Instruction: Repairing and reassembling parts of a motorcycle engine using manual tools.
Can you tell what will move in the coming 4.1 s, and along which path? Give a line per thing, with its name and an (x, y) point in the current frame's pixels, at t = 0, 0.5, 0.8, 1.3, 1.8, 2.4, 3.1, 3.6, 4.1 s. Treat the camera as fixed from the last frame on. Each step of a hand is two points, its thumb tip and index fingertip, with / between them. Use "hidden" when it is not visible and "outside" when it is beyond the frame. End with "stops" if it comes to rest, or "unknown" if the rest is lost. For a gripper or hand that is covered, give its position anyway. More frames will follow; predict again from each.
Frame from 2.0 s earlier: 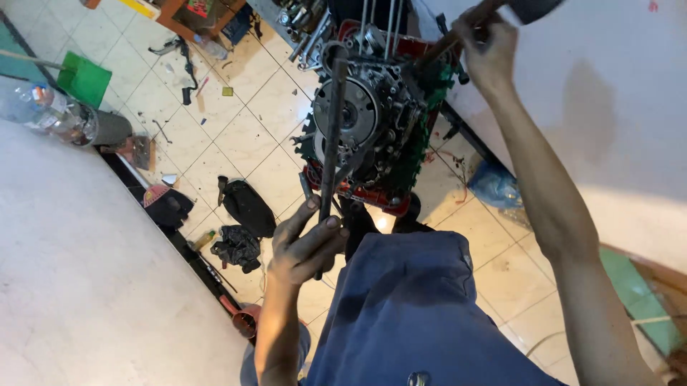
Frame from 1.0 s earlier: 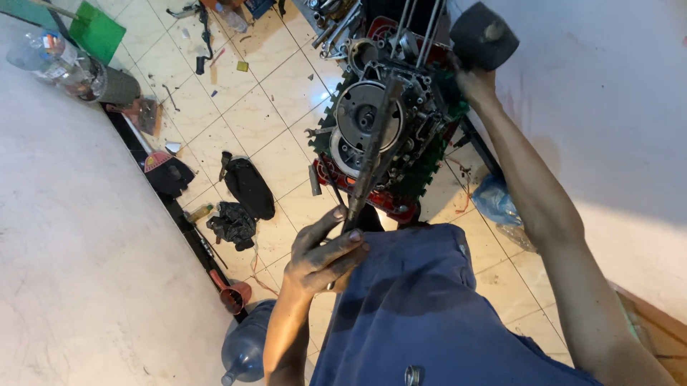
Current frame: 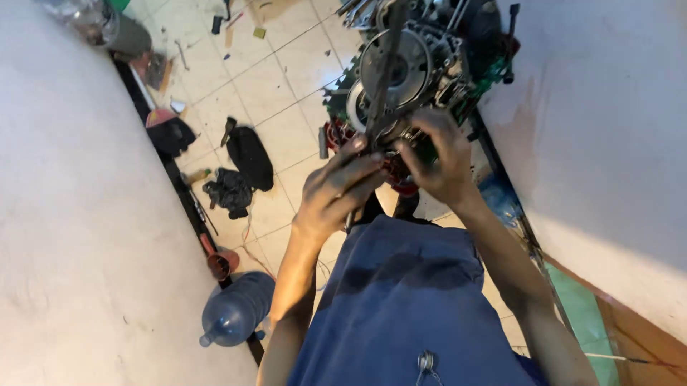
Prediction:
black T-handle socket wrench: (381, 107) (407, 115) (381, 117) (378, 129) (399, 137) (423, 108) (414, 98) (383, 109) (390, 115)
left hand: (376, 181)/(380, 178) (362, 173)/(366, 171) (358, 171)/(350, 170) (358, 144)/(353, 135) (404, 182)/(402, 178) (406, 190)/(404, 190) (419, 195)/(399, 192) (416, 180)/(392, 170) (407, 177)/(379, 176)
right hand: (402, 143)/(412, 126) (431, 108)/(423, 85) (407, 140)/(398, 123) (392, 128)/(374, 110) (402, 138)/(393, 133) (412, 107)/(415, 101) (415, 105)/(403, 109) (411, 120)/(401, 114) (404, 115)/(390, 110)

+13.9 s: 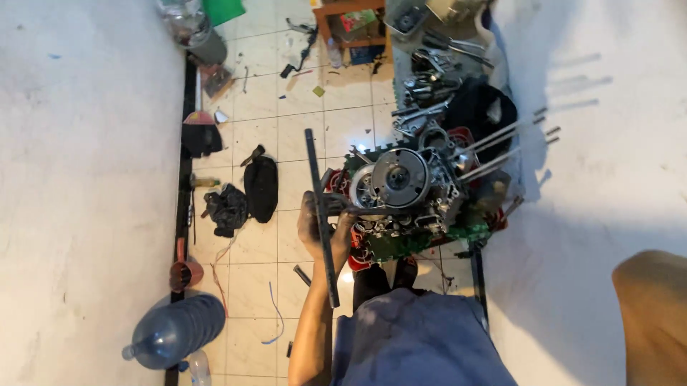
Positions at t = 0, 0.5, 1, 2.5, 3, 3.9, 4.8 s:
black T-handle socket wrench: (341, 212) (332, 212) (335, 214) (322, 206) (319, 207) (321, 204) (329, 209)
left hand: (348, 205)/(335, 199) (345, 205)/(328, 198) (345, 220)/(348, 203) (340, 228)/(330, 213) (336, 223)/(338, 210) (345, 218)/(346, 204) (356, 218)/(352, 206)

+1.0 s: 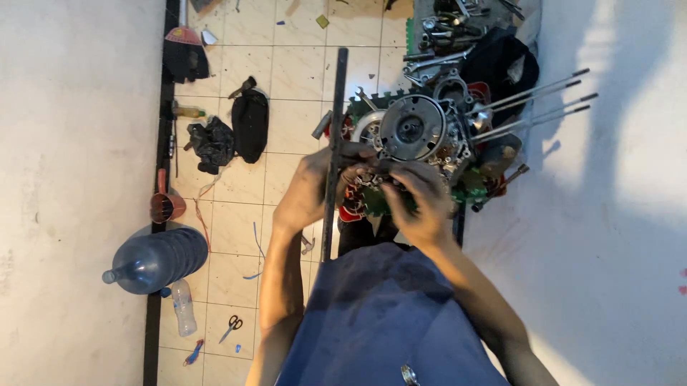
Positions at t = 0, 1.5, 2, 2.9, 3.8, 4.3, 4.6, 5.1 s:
black T-handle socket wrench: (346, 160) (330, 150) (327, 150) (329, 147) (337, 155) (339, 160) (344, 150) (351, 153)
left hand: (358, 168)/(364, 149) (349, 177)/(340, 158) (344, 170)/(348, 156) (354, 167)/(357, 151) (367, 168)/(364, 154) (369, 184)/(366, 163) (364, 167)/(365, 152) (375, 175)/(371, 155)
right hand: (376, 183)/(387, 168) (375, 177)/(363, 155) (378, 170)/(360, 160) (375, 176)/(360, 161) (383, 177)/(371, 157) (385, 178)/(376, 150) (388, 171)/(380, 157) (388, 176)/(383, 149)

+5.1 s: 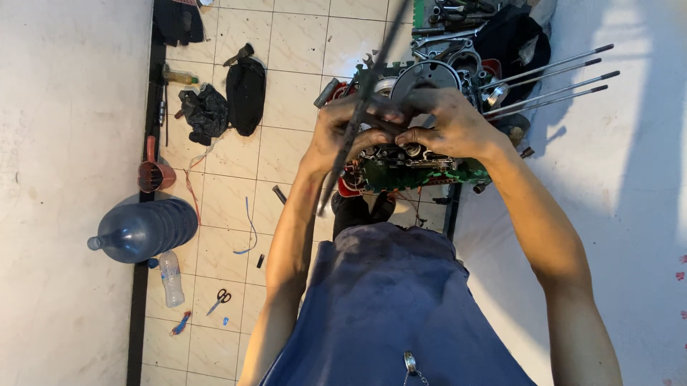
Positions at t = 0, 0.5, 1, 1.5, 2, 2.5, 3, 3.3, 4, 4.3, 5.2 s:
black T-handle socket wrench: (363, 115) (356, 123) (347, 111) (352, 117) (362, 125) (350, 134) (320, 116) (314, 122) (303, 125) (289, 136) (273, 153)
small metal bolt: hidden hidden hidden hidden hidden hidden hidden hidden hidden (445, 155) (464, 129)
left hand: (387, 139)/(385, 117) (382, 138)/(375, 119) (374, 140)/(377, 116) (395, 142)/(371, 116) (391, 140)/(389, 120) (401, 125)/(396, 115) (354, 102)/(357, 106) (340, 104)/(345, 107) (323, 104)/(331, 111) (285, 112)/(293, 122) (242, 128)/(268, 138)
right hand: (399, 143)/(396, 113) (395, 150)/(386, 129) (396, 136)/(377, 117) (396, 143)/(390, 117) (401, 151)/(389, 130) (429, 124)/(428, 111) (460, 136)/(461, 127) (424, 158)/(435, 141) (424, 166)/(435, 145) (438, 158)/(445, 150) (465, 134)/(463, 133)

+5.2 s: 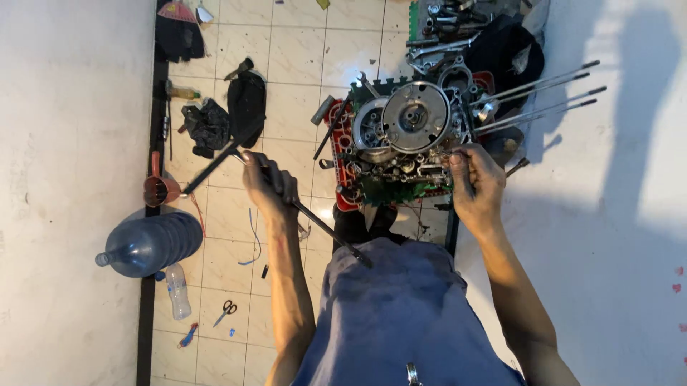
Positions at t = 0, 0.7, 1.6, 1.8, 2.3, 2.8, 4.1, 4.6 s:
black T-handle socket wrench: (268, 180) (275, 67) outside outside outside outside outside (320, 30)
small metal bolt: (453, 152) (418, 100) (347, 31) (376, 46) (404, 44) outside hidden hidden
left hand: (238, 158)/(263, 166) (276, 51)/(286, 69) outside outside outside outside outside outside/(333, 20)
right hand: (454, 157)/(453, 156) (415, 110)/(427, 106) (338, 41)/(353, 41) (370, 45)/(385, 53) (395, 42)/(401, 49) outside outside (310, 26)/(314, 40)

